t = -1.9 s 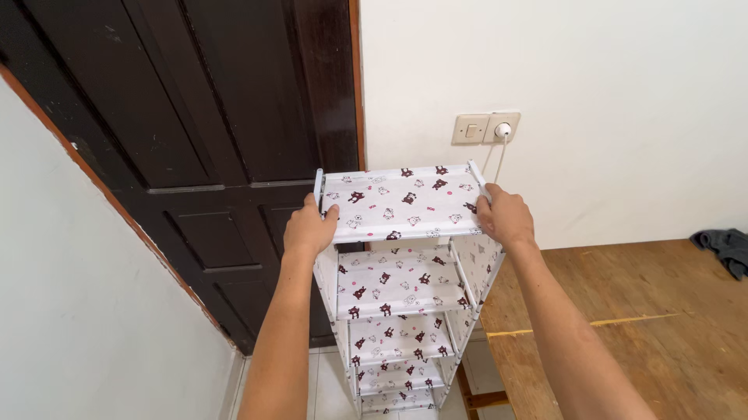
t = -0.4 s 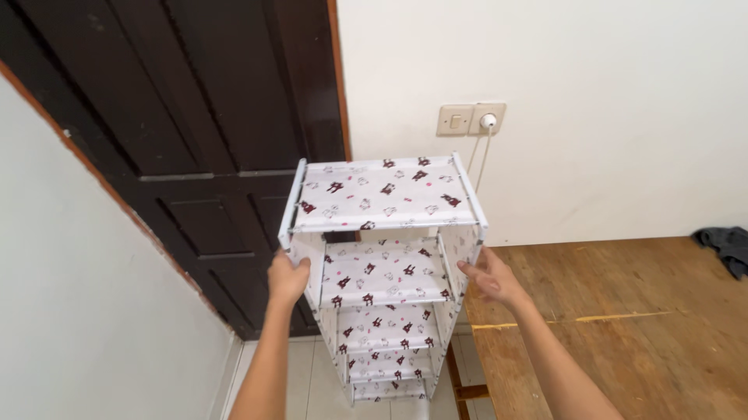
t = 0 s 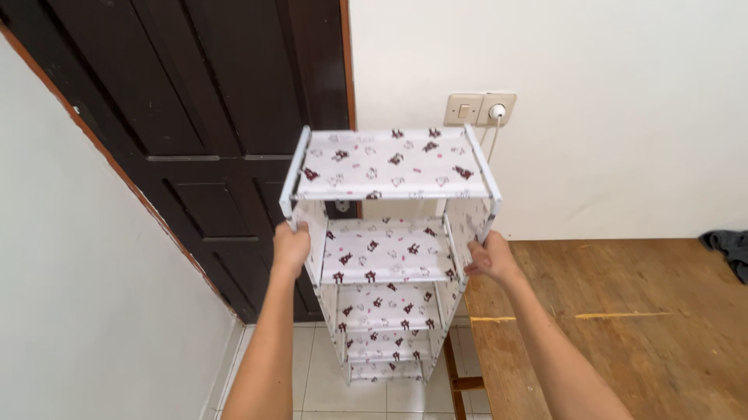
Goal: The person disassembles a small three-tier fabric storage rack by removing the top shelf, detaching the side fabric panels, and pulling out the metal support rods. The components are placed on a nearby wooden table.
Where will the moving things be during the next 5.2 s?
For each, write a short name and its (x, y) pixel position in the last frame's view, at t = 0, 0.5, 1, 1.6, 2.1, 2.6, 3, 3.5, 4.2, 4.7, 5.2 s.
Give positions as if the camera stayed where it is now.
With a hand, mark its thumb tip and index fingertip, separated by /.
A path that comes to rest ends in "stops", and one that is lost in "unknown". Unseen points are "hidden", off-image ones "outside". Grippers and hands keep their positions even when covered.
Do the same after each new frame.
white patterned fabric storage rack: (388, 274) (387, 257) (386, 279) (388, 286) stops
patterned fabric shelf with white end brackets: (390, 165) (392, 140) (391, 177) (407, 181) (407, 181) (407, 181) (406, 181) (418, 184) (397, 181) (403, 193) (400, 207)
patterned fabric side panel: (311, 231) (309, 209) (313, 240) hidden hidden hidden hidden hidden hidden (307, 246) (307, 246)
patterned fabric side panel: (466, 231) (471, 205) (463, 238) (420, 232) stops
left hand: (303, 223)/(303, 223) (300, 201)/(303, 202) (311, 229)/(308, 228) (320, 239)/(321, 248) (328, 240)/(321, 250) (325, 242)/(318, 250) (328, 239)/(319, 251) (324, 234)/(322, 246) (288, 218)/(294, 222) (308, 170)/(318, 173) (308, 160)/(332, 175)
right hand: (472, 245)/(466, 241) (474, 225)/(473, 220) (454, 253)/(476, 224) (306, 242)/(303, 224) (311, 243)/(312, 227) (306, 247)/(309, 230) (322, 237)/(319, 235) (320, 235)/(326, 224) (323, 139)/(334, 145) (313, 150)/(321, 156) (307, 164)/(327, 176)

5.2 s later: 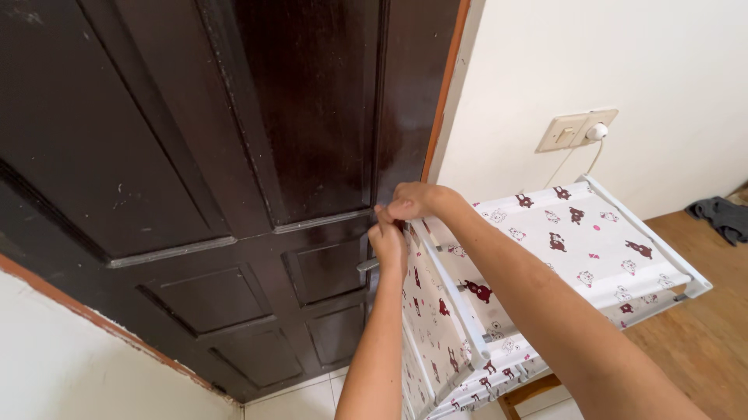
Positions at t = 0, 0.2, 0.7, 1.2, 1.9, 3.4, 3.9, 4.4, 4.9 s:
patterned fabric shelf with white end brackets: (549, 257) (547, 256) (534, 258) (534, 258) (541, 242) (482, 249) (510, 253) (651, 191) outside
left hand: (378, 206)/(405, 217) (368, 206)/(402, 214) (363, 201)/(389, 224) (411, 178)/(402, 200) (706, 270)/(655, 247) (541, 175)/(523, 184) (566, 166)/(550, 174) (734, 129)/(716, 133) outside
right hand: (390, 214)/(407, 222) (385, 211)/(399, 215) (379, 189)/(409, 200) (585, 134)/(576, 144) (650, 269)/(621, 253) (531, 197)/(518, 185) (561, 199)/(534, 196) outside/(724, 184) outside

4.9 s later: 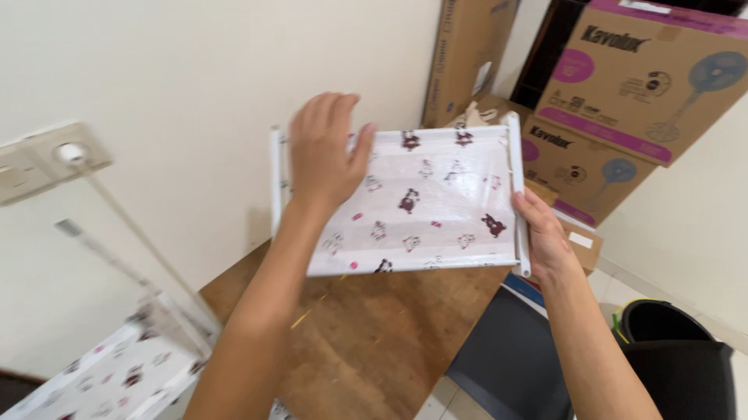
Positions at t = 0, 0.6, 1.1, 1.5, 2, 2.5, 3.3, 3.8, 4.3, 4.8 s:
patterned fabric shelf with white end brackets: (400, 201) (460, 217) (467, 221) (483, 202) (502, 183) (488, 180) (465, 156) stops
patterned fabric side panel: (134, 286) (134, 286) (134, 286) (134, 286) (134, 286) (134, 286) (134, 286) (134, 286) (164, 288) (154, 279)
left hand: (369, 128)/(353, 100) (379, 206)/(385, 205) (402, 210)/(407, 212) (429, 193)/(432, 197) (456, 188)/(440, 180) (459, 198)/(446, 189) (341, 154)/(335, 150) outside outside outside
right hand: (515, 194)/(499, 183) (545, 222)/(532, 221) (535, 234)/(527, 233) (539, 222)/(530, 227) (539, 213)/(533, 215) (519, 211)/(520, 215) (380, 179)/(374, 179) (186, 226)/(197, 230) (160, 255)/(170, 247) (142, 236)/(149, 230)

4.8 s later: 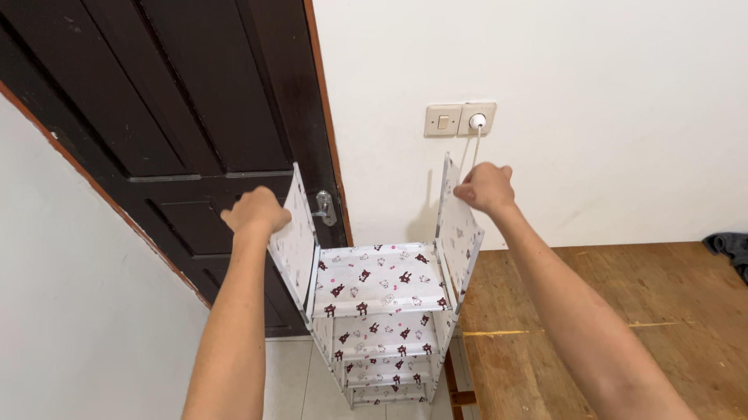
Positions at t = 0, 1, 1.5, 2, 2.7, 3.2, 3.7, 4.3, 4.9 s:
patterned fabric side panel: (294, 243) (274, 95) (411, 173) (561, 196) (710, 213) (646, 289) (630, 273) (615, 290) (619, 288)
patterned fabric side panel: (457, 228) (476, 89) (512, 184) (653, 186) (728, 217) (662, 295) (640, 277) (619, 293) (622, 290)
left hand: (280, 220)/(274, 215) (272, 26)/(262, 11) (403, 97)/(427, 78) (593, 128)/(608, 125) (621, 201)/(633, 209) (614, 259)/(609, 263) (602, 265)/(584, 260) (599, 294)/(571, 274) (606, 295)/(589, 281)
right hand: (463, 194)/(466, 193) (474, 9)/(476, 13) (505, 131)/(480, 126) (647, 136)/(602, 106) outside/(745, 156) (722, 260)/(693, 262) (665, 262)/(689, 247) (642, 287)/(655, 273) (641, 284)/(650, 269)

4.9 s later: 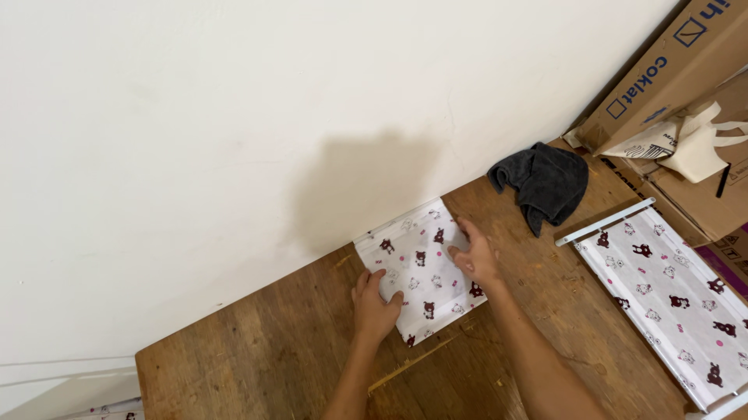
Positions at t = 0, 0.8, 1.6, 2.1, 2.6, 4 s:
left hand: (400, 296)/(382, 272) (413, 295)/(390, 265) (282, 294)/(279, 300) outside outside outside
right hand: (448, 252)/(461, 219) (449, 251)/(464, 217) (338, 260)/(341, 253) outside outside outside

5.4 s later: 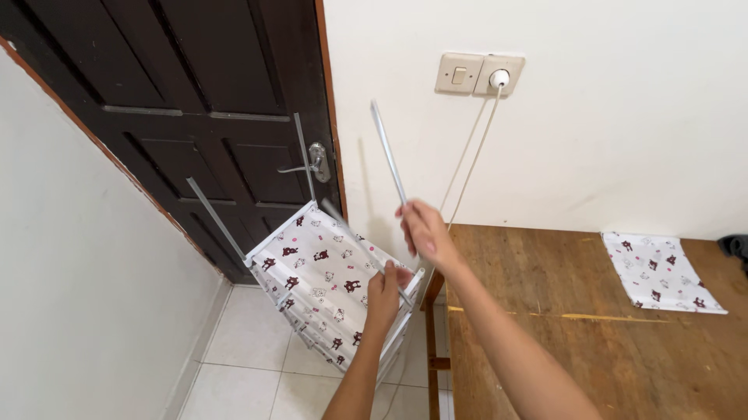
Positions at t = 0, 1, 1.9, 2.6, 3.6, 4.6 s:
gray metal support rod: (367, 252) (358, 263) (249, 252) (201, 270) (279, 235) (310, 197)
gray metal support rod: (394, 175) (363, 263) (253, 251) (204, 268) (283, 235) (314, 198)
gray metal support rod: (217, 219) (217, 219) (191, 224) (149, 159) (260, 217) (292, 177)
gray metal support rod: (305, 157) (305, 157) (305, 157) (305, 157) (289, 179) (311, 190)
left hand: (389, 263)/(408, 275) (378, 249)/(410, 258) (273, 267)/(273, 270) (207, 260)/(225, 255) (282, 222)/(298, 223) (317, 192)/(334, 188)
right hand: (407, 211)/(400, 223) (381, 270)/(388, 299) (234, 220)/(240, 244) (221, 174)/(216, 173) (284, 191)/(296, 190) (338, 217)/(329, 207)

